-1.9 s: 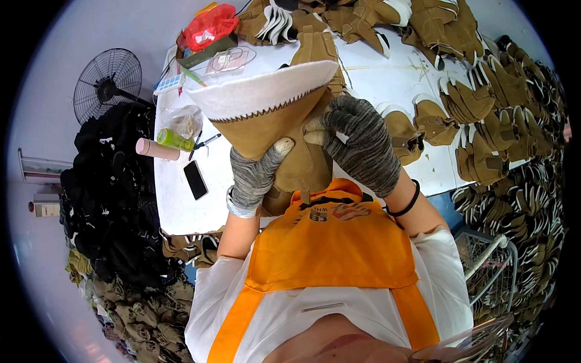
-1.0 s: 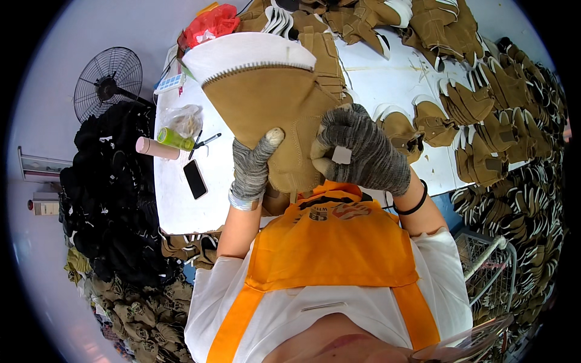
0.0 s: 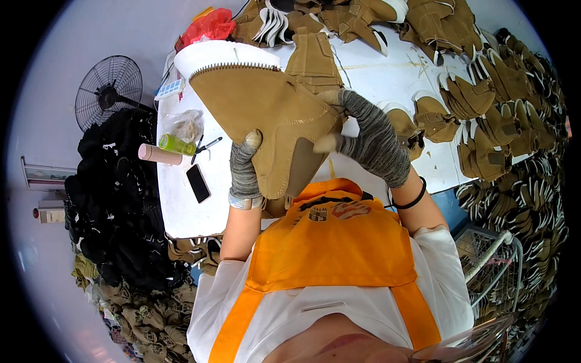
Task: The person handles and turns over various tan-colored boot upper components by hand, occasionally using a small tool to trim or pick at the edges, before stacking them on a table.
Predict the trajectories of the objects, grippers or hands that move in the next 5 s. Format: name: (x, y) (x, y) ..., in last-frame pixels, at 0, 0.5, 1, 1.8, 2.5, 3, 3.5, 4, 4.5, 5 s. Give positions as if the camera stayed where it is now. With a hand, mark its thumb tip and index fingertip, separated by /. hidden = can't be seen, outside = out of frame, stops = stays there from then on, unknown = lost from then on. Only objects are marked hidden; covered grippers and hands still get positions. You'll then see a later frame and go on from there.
tan boot upper with white toe edge: (271, 120) (275, 123) (281, 116) (294, 110) (261, 109) (278, 118) (281, 118) (289, 121) (291, 117) (292, 127)
left hand: (254, 136)/(264, 110) (253, 129)/(265, 114) (250, 119)/(278, 109) (253, 128)/(284, 106) (238, 142)/(243, 107) (233, 123)/(258, 106) (232, 123)/(258, 105) (248, 128)/(270, 111) (258, 123)/(277, 107) (252, 131)/(265, 117)
right hand: (325, 130)/(326, 100) (333, 123)/(327, 110) (332, 129)/(326, 112) (323, 118)/(313, 100) (339, 121)/(328, 129) (344, 110)/(325, 130) (341, 123)/(325, 133) (332, 97)/(336, 81) (371, 92)/(369, 81) (362, 154)/(367, 149)

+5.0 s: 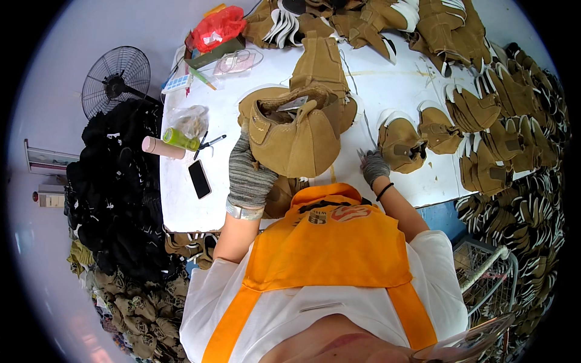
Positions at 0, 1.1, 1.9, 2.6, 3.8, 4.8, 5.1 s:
tan boot upper with white toe edge: (294, 132) (297, 140) (298, 140) (302, 142) (304, 140) (297, 123) (290, 113)
pink thread snips: (361, 156) (324, 104) (317, 102) (323, 105) (359, 85) hidden hidden
left hand: (254, 134)/(268, 120) (283, 149)/(278, 125) (291, 153)/(286, 127) (298, 155)/(288, 125) (296, 148)/(287, 124) (268, 135)/(277, 120) (272, 145)/(263, 120)
right hand: (363, 161)/(368, 156) (348, 116)/(336, 98) (343, 110)/(331, 91) (346, 116)/(335, 89) (363, 96)/(356, 81) (349, 125)/(333, 129) (340, 116)/(325, 117)

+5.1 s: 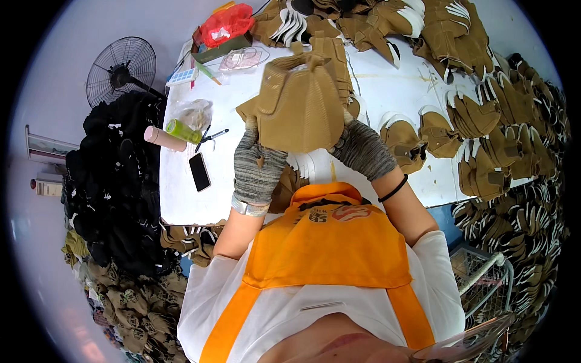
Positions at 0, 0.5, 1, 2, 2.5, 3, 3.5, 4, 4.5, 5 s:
tan boot upper with white toe edge: (298, 105) (309, 106) (299, 114) (264, 181) (255, 185) (262, 175) (267, 173) (270, 172) (278, 181) (278, 181)
tan boot upper with white toe edge: (245, 109) (245, 109) (245, 109) (245, 109) (245, 109) (245, 109) (254, 119) (233, 96) (237, 96) (239, 105)
left hand: (279, 133)/(272, 110) (262, 126)/(291, 110) (253, 133)/(274, 107) (240, 186)/(238, 176) (243, 179)/(232, 156) (275, 186)/(246, 161) (272, 187)/(246, 164) (270, 186)/(244, 163) (190, 159)/(226, 121) (226, 142)/(231, 129)
right hand: (346, 112)/(331, 113) (351, 114)/(336, 107) (369, 118)/(353, 91) (285, 169)/(286, 180) (253, 158)/(251, 148) (257, 159)/(254, 156) (276, 127)/(274, 113) (256, 93)/(262, 81) (312, 114)/(312, 88) (341, 113)/(337, 97)

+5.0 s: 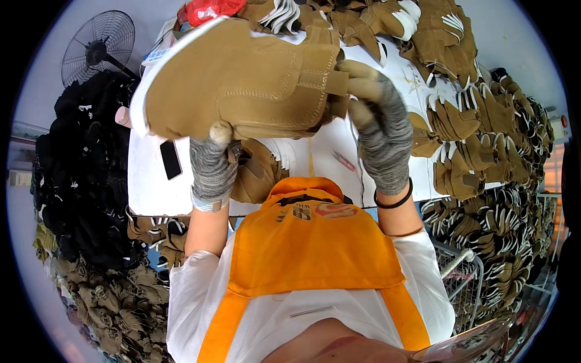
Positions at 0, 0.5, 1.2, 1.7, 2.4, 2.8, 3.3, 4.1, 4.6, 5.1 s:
pink thread snips: (344, 161) hidden hidden hidden (340, 153) (357, 98) (357, 103) (356, 102) (346, 152) (367, 150)
tan boot upper with white toe edge: (243, 83) (252, 86) (250, 93) (262, 86) (248, 85) (253, 84) (253, 86) (256, 89) (272, 96) (292, 110)
left hand: (215, 126)/(220, 111) (190, 119)/(220, 93) (202, 117)/(230, 96) (233, 116)/(240, 92) (221, 105)/(230, 86) (250, 104)/(244, 85) (256, 111)/(251, 92) (252, 110)/(249, 90) (223, 104)/(246, 88) (237, 108)/(262, 93)
right hand: (355, 106)/(353, 89) (341, 110)/(324, 104) (328, 123)/(324, 106) (345, 115)/(351, 103) (340, 152)/(340, 147) (353, 113)/(352, 104) (350, 118)/(356, 109) (352, 115)/(353, 109) (348, 158)/(346, 152) (364, 106)/(363, 93)

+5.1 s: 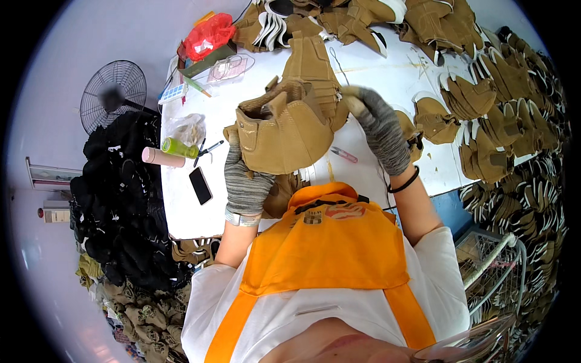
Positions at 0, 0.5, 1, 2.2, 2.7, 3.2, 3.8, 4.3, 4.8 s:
pink thread snips: (344, 154) (344, 154) (344, 154) (344, 154) (344, 154) (344, 154) (343, 128) (305, 127) (296, 155)
tan boot upper with white toe edge: (283, 129) (296, 152) (299, 173) (298, 202) (302, 198) (308, 195) (313, 189) (320, 195) (317, 200)
left hand: (230, 140)/(250, 121) (244, 143)/(269, 130) (266, 150)/(268, 136) (302, 169)/(311, 161) (305, 160)/(314, 168) (296, 156)/(304, 169) (302, 154)/(313, 159) (309, 155)/(313, 169) (306, 160)/(321, 165)
right hand: (350, 109)/(348, 95) (299, 109)/(289, 96) (293, 140)/(289, 134) (322, 167)/(317, 154) (334, 167)/(332, 152) (359, 132)/(360, 123) (359, 134)/(353, 140) (351, 157)/(337, 136) (347, 165)/(329, 146)

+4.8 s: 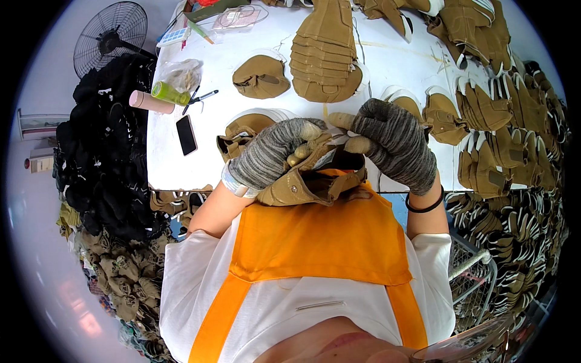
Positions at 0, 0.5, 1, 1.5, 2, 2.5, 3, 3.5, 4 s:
pink thread snips: (337, 135) (335, 138) (336, 135) (368, 132) (367, 137) (365, 149) stops
tan boot upper with white toe edge: (314, 175) (313, 175) (313, 173) (316, 170) (312, 155) (323, 110) (338, 89) (343, 97) (320, 103)
left hand: (310, 128)/(326, 137) (311, 126)/(331, 133) (306, 127)/(320, 134) (309, 123)/(311, 138) (288, 107)/(307, 112) (247, 83)/(267, 90) (283, 110)/(309, 105) (277, 102)/(309, 95) (276, 114)/(300, 91)
right hand: (356, 144)/(341, 118) (351, 144)/(339, 124) (354, 139)/(343, 120) (365, 130)/(366, 123) (358, 126)/(353, 113) (359, 105)/(369, 88) (391, 91)/(389, 75) (401, 95)/(386, 85) (371, 107)/(372, 91)

